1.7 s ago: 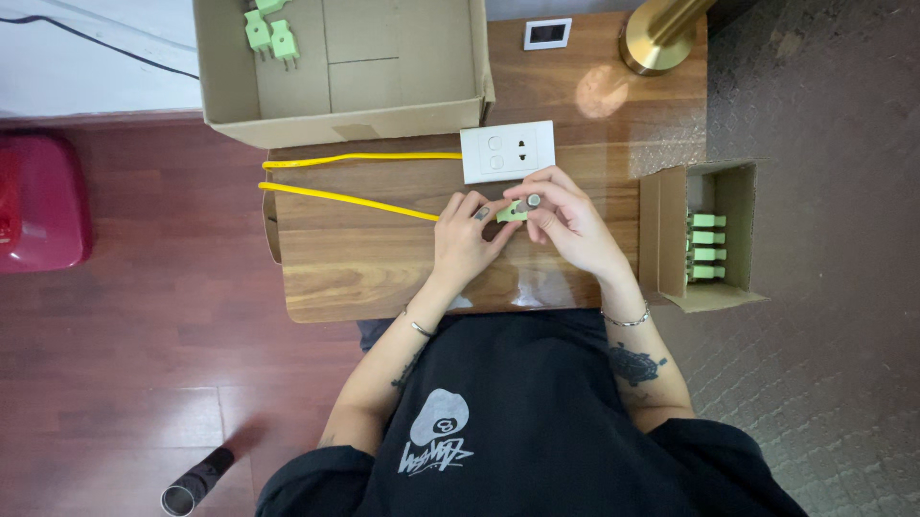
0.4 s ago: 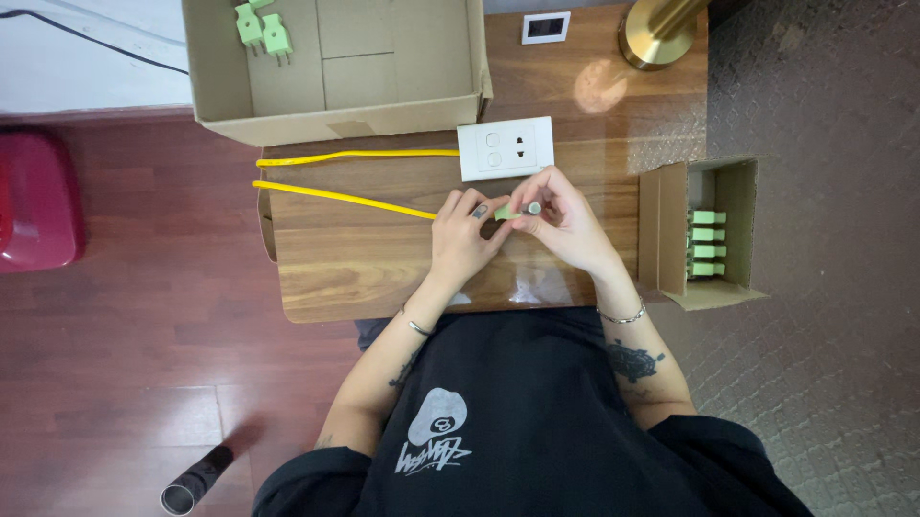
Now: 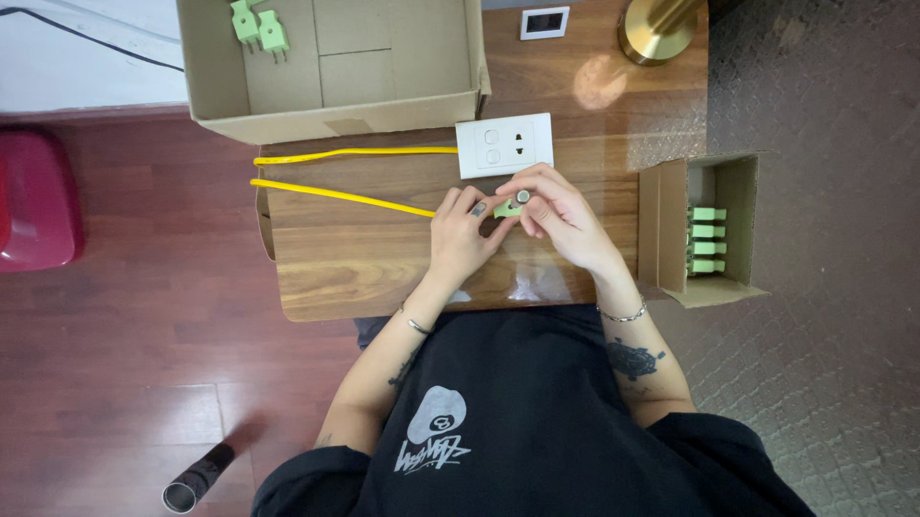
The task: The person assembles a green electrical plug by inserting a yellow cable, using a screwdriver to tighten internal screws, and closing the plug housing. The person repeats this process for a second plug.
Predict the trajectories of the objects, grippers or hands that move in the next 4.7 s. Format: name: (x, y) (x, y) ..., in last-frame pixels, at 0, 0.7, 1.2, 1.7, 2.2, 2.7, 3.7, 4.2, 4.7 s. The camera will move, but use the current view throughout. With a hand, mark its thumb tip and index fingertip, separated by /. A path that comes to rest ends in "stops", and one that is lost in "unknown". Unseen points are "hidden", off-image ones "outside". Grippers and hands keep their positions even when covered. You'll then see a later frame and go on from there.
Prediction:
clear-handled tester screwdriver: (520, 200) (522, 206) (524, 206) (524, 208) (525, 201) (534, 200) (583, 154) stops
right hand: (531, 195)/(502, 190) (505, 216)/(515, 198) (502, 230)/(509, 191) (511, 218)/(509, 201) (514, 208)/(516, 185) (528, 204)/(528, 186) (586, 186)/(586, 182) (543, 203)/(537, 199) (545, 200)/(538, 193)

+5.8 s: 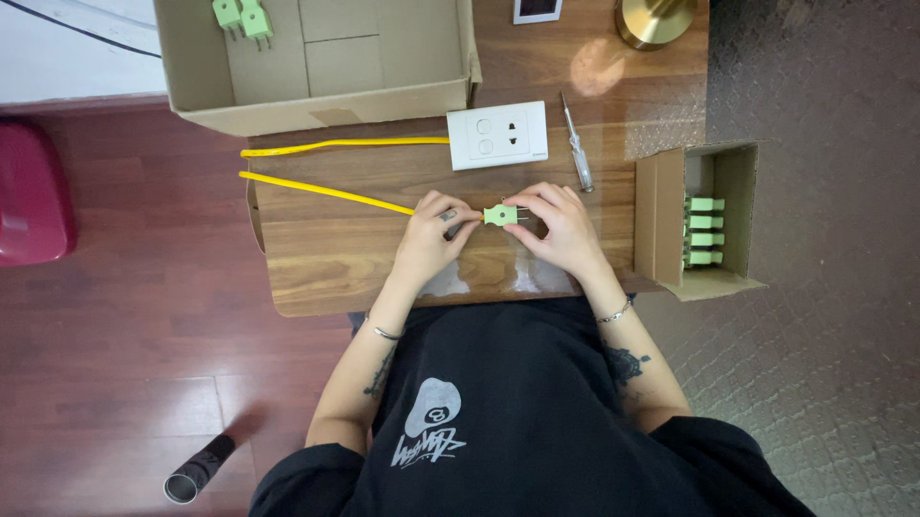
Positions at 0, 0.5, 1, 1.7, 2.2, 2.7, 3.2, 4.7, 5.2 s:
green plug cover half: (502, 214) (501, 214) (520, 188) (513, 192) (511, 193) (518, 180) stops
right hand: (507, 227)/(507, 204) (507, 227)/(508, 202) (527, 199)/(530, 177) (526, 195)/(516, 187) (525, 196)/(516, 191) (531, 193)/(520, 187) (530, 198)/(524, 193) (528, 211)/(527, 212) (538, 202)/(539, 203)

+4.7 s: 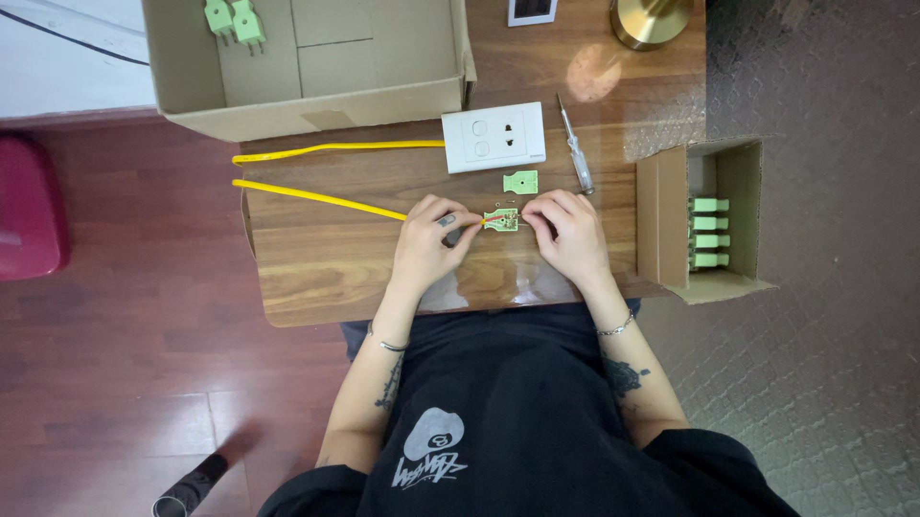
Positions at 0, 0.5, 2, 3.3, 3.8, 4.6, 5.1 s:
metal plug prong: (522, 224) (522, 224) (530, 198) hidden hidden hidden hidden
left hand: (474, 226)/(479, 224) (475, 226)/(479, 223) (475, 227)/(479, 224) (442, 231)/(466, 222) (453, 209)/(472, 196) (453, 197)/(467, 192) (496, 232)/(493, 210)
right hand: (526, 213)/(525, 214) (536, 204)/(537, 205) (536, 212)/(535, 212) (515, 230)/(516, 211) stops

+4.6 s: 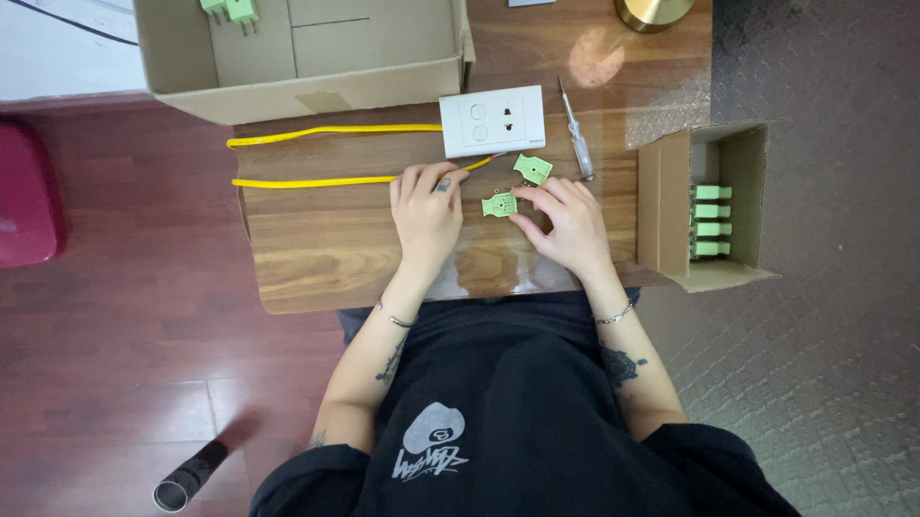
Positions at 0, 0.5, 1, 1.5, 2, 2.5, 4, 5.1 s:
left hand: (451, 183)/(465, 177) (495, 218)/(492, 196) stops
right hand: (515, 215)/(513, 195) (512, 217)/(512, 194) (532, 201)/(533, 200) (533, 201)/(533, 201) (520, 206)/(521, 205) (518, 207)/(517, 207) (535, 192)/(535, 194) (523, 198)/(520, 199)

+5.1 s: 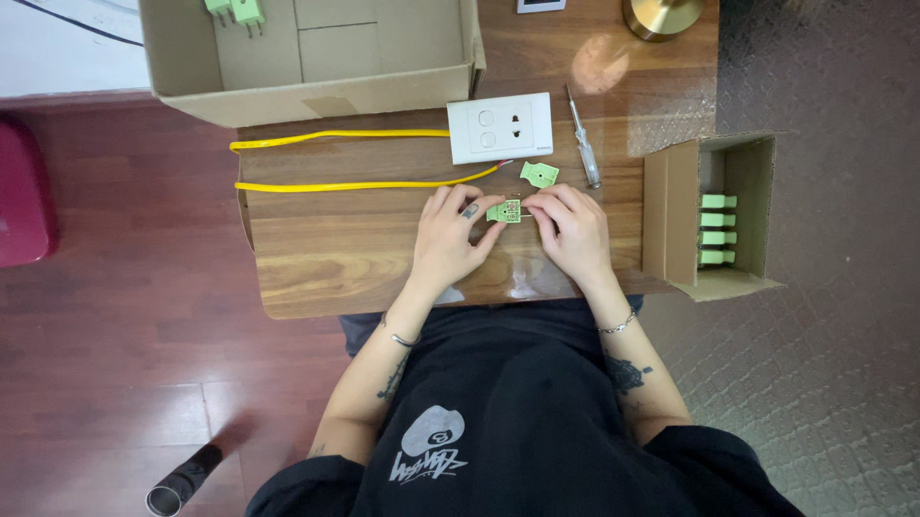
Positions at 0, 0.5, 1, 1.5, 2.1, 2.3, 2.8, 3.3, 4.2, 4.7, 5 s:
green plug cover half: (539, 174) (539, 174) (537, 173) (535, 179) (543, 184) (539, 184) (538, 184) (539, 185) (504, 211) stops
right hand: (531, 205)/(528, 206) (517, 213)/(517, 205) (538, 194)/(538, 181) (538, 195)/(541, 179) (547, 194)/(553, 177) (546, 195)/(551, 177) (540, 197)/(548, 172) (537, 200)/(548, 173) (508, 223)/(509, 198) stops

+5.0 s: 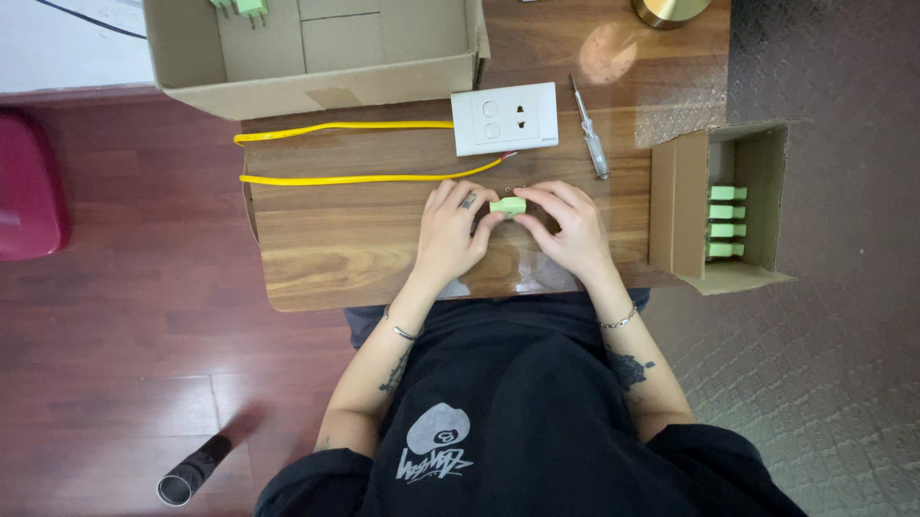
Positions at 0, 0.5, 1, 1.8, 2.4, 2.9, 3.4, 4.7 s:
left hand: (503, 213)/(497, 205) (494, 222)/(498, 209) (483, 206)/(497, 200) (479, 202)/(478, 199) (502, 212)/(504, 207) (509, 212)/(510, 204) (505, 221)/(507, 211) (512, 211)/(511, 191)
right hand: (516, 213)/(517, 195) (516, 216)/(521, 200) (515, 216)/(518, 197) (517, 214)/(518, 194) (518, 212)/(518, 193) (519, 212)/(519, 193) (517, 213)/(519, 193) (552, 191)/(537, 173)

